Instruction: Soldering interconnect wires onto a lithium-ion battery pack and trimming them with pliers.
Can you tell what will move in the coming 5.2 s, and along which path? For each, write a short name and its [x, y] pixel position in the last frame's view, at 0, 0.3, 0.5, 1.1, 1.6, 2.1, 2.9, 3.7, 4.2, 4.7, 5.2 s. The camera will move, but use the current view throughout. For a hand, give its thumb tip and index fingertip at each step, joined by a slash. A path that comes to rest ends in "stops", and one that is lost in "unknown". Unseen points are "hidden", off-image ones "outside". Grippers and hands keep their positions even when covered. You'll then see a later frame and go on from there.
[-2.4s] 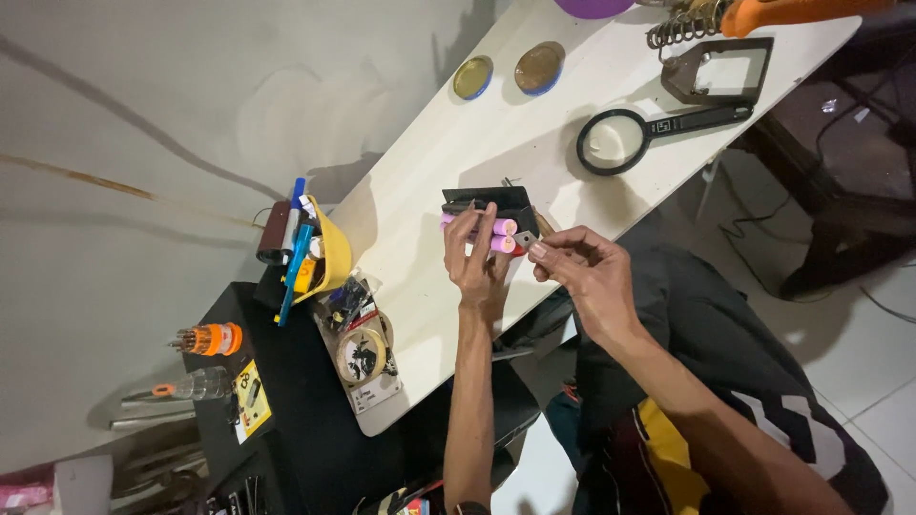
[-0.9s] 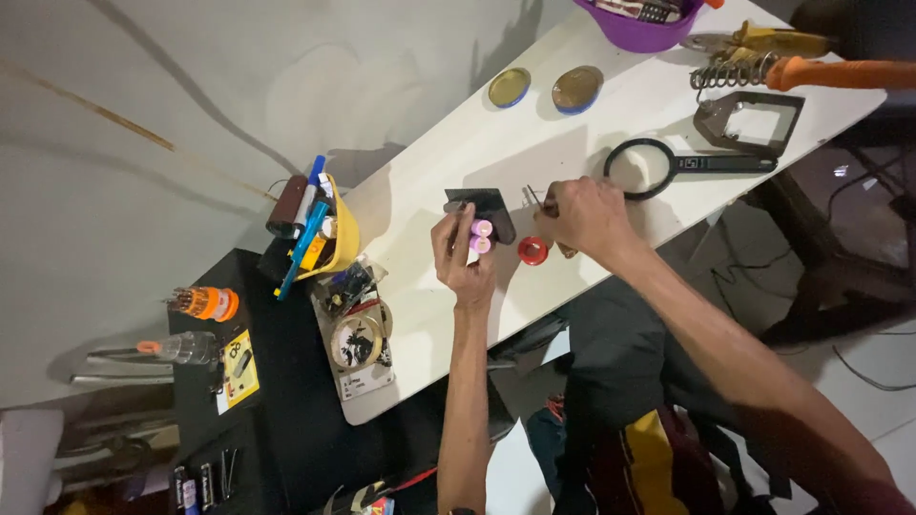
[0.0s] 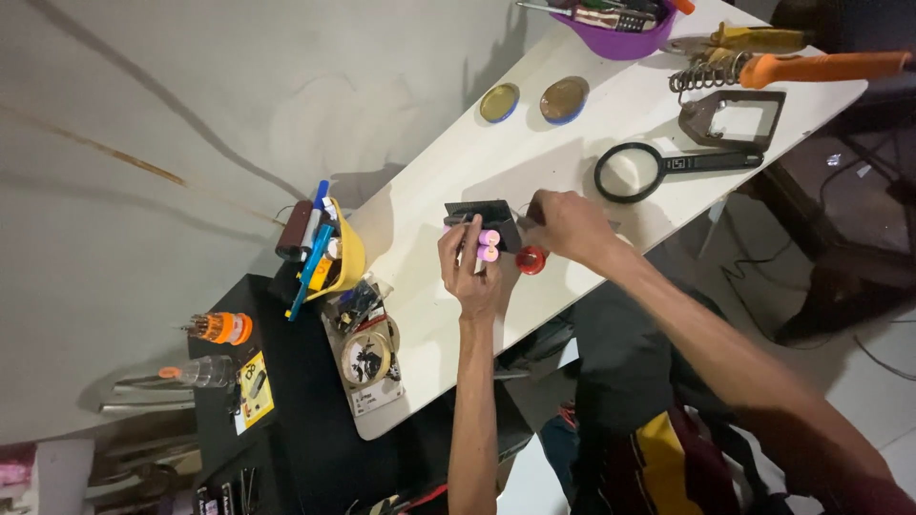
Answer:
small dark-handled screwdriver: [535, 215] [557, 184] [584, 213] [553, 259] [546, 258] [540, 259] [543, 258] [540, 261] stops
left hand: [493, 244]/[476, 217] [494, 245]/[477, 218] [498, 246]/[481, 218] [499, 244]/[484, 217] [494, 246]/[482, 218] [490, 244]/[479, 220] [485, 242]/[481, 223] [487, 241]/[483, 222] [497, 245]/[483, 217] [514, 247]/[499, 220] [510, 243]/[497, 221]
right hand: [529, 233]/[537, 222] [559, 184]/[550, 185] [574, 213]/[566, 198] [542, 257]/[536, 247] [532, 256]/[529, 248] [529, 257]/[523, 255] [520, 258]/[527, 249] [522, 263]/[526, 258] [530, 260]/[519, 270] [539, 260]/[518, 265] [532, 270]/[517, 262]

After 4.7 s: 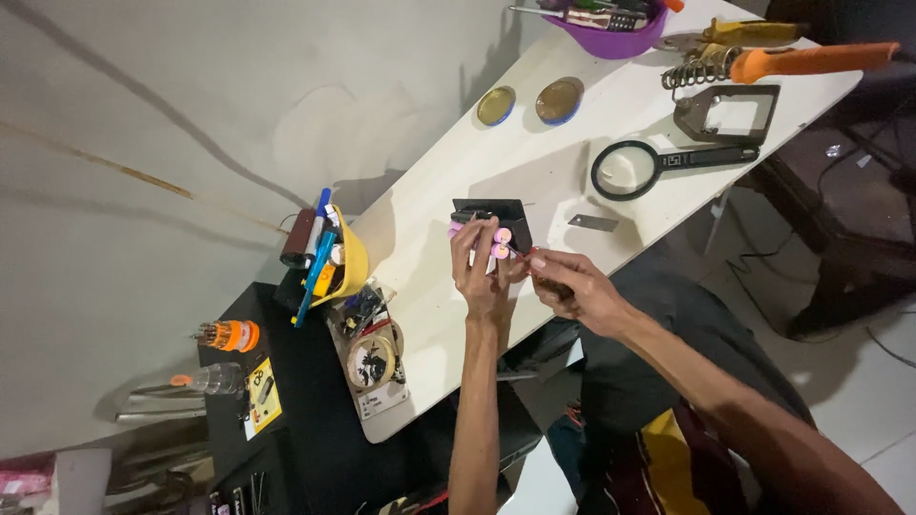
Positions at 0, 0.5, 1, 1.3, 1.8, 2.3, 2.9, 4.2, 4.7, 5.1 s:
right hand: [535, 259]/[516, 264] [529, 268]/[514, 261] [529, 264]/[511, 271] [525, 263]/[509, 265] [527, 269]/[511, 265] [522, 259]/[526, 298] [524, 268]/[521, 271] [530, 261]/[561, 262] [536, 251]/[550, 286] [531, 255]/[567, 288]

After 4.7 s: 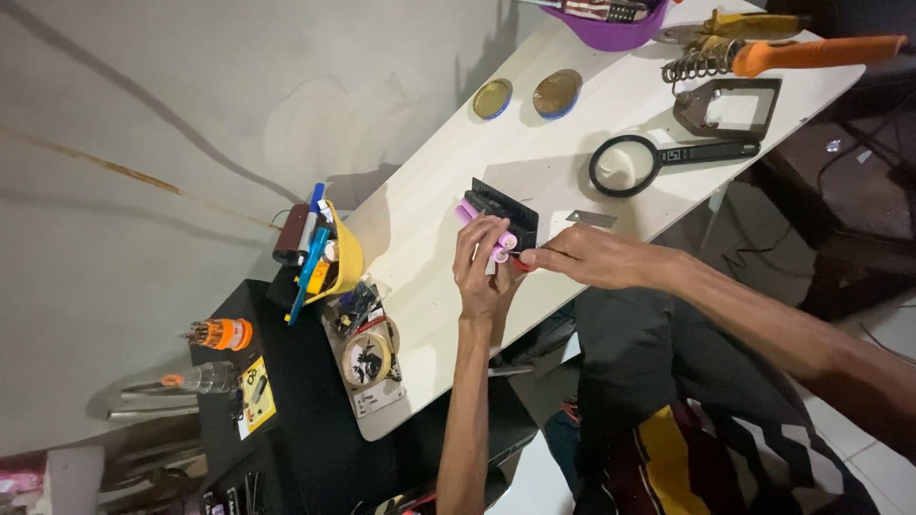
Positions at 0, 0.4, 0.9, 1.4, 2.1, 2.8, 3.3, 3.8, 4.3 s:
pink battery pack: [488, 232] [488, 230] [493, 223] stops
small dark-handled screwdriver: [531, 256] [531, 257] [536, 245] [538, 237] [541, 239] [539, 237] [533, 242] stops
left hand: [508, 242]/[506, 222] [505, 238]/[509, 219] [509, 227]/[517, 209] [513, 222]/[518, 201] [518, 225]/[526, 202] [512, 222]/[521, 201] stops
right hand: [535, 246]/[549, 282] [530, 250]/[566, 283] [533, 241]/[563, 270] [534, 236]/[569, 276] [545, 236]/[571, 274] [533, 236]/[564, 277] [536, 241]/[562, 279] [528, 240]/[564, 281] [523, 244]/[550, 277]

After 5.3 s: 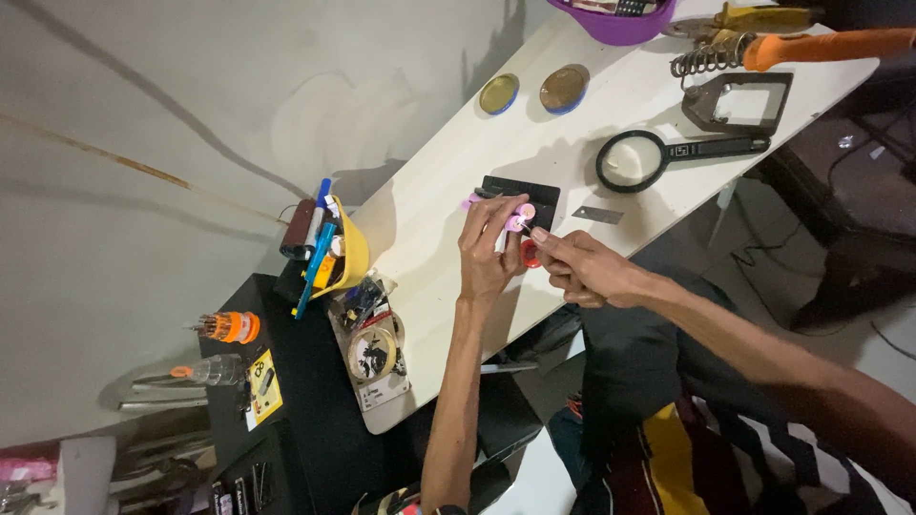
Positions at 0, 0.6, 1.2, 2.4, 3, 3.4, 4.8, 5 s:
small dark-handled screwdriver: [538, 235] [542, 236] [537, 233] [538, 235] [544, 245] [543, 244] [551, 246] [562, 243]
right hand: [534, 232]/[566, 274] [551, 235]/[557, 267] [534, 224]/[570, 266] [540, 229]/[558, 280] [549, 238]/[546, 285] [547, 239]/[545, 287] [554, 242]/[539, 275] [562, 239]/[568, 280]

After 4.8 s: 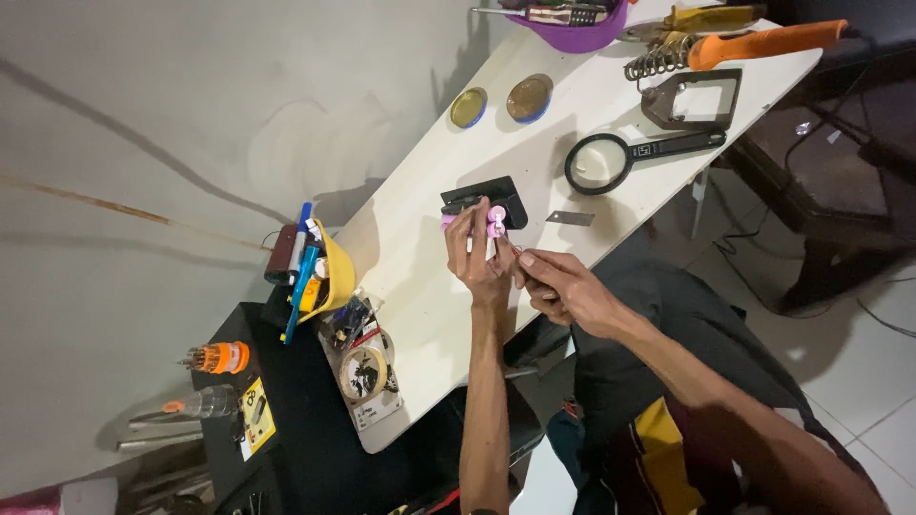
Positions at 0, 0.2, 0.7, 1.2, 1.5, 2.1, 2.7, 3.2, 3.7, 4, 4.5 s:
left hand: [491, 220]/[486, 202] [492, 222]/[483, 204] [505, 231]/[488, 208] [494, 237]/[493, 215] [488, 240]/[491, 217] [498, 236]/[502, 218] [496, 234]/[501, 215] [488, 229]/[492, 211] [491, 228]/[492, 210] [497, 227]/[497, 209] [503, 227]/[506, 207]
right hand: [526, 252]/[515, 285] [532, 249]/[542, 288] [519, 236]/[547, 267] [515, 243]/[560, 270] [509, 250]/[555, 269] [516, 248]/[563, 257] [525, 245]/[545, 249] [515, 248]/[537, 268] [517, 243]/[533, 274] [527, 241]/[536, 272] [537, 241]/[539, 270]

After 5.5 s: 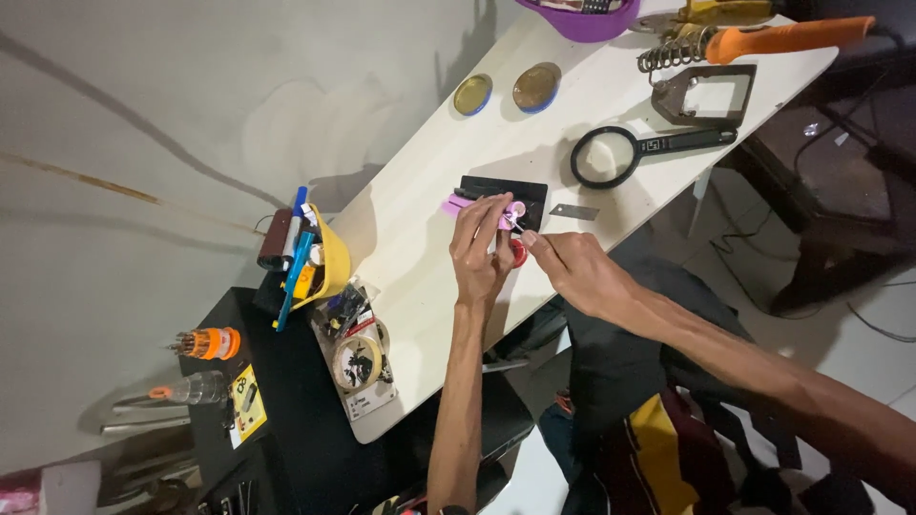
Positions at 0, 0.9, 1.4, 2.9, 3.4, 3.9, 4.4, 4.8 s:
small dark-handled screwdriver: [530, 237] [551, 236] [553, 240] [534, 248] [536, 246] [534, 256] [532, 263] [561, 267]
left hand: [506, 217]/[510, 198] [523, 222]/[529, 200] [523, 224]/[531, 200] [504, 226]/[500, 208] [509, 227]/[505, 210] [508, 230]/[504, 215] stops
right hand: [533, 231]/[542, 272] [556, 233]/[568, 276] [555, 233]/[574, 280] [533, 239]/[534, 281] [542, 242]/[538, 282] [535, 250]/[534, 294] [540, 263]/[521, 290] [536, 267]/[563, 291]

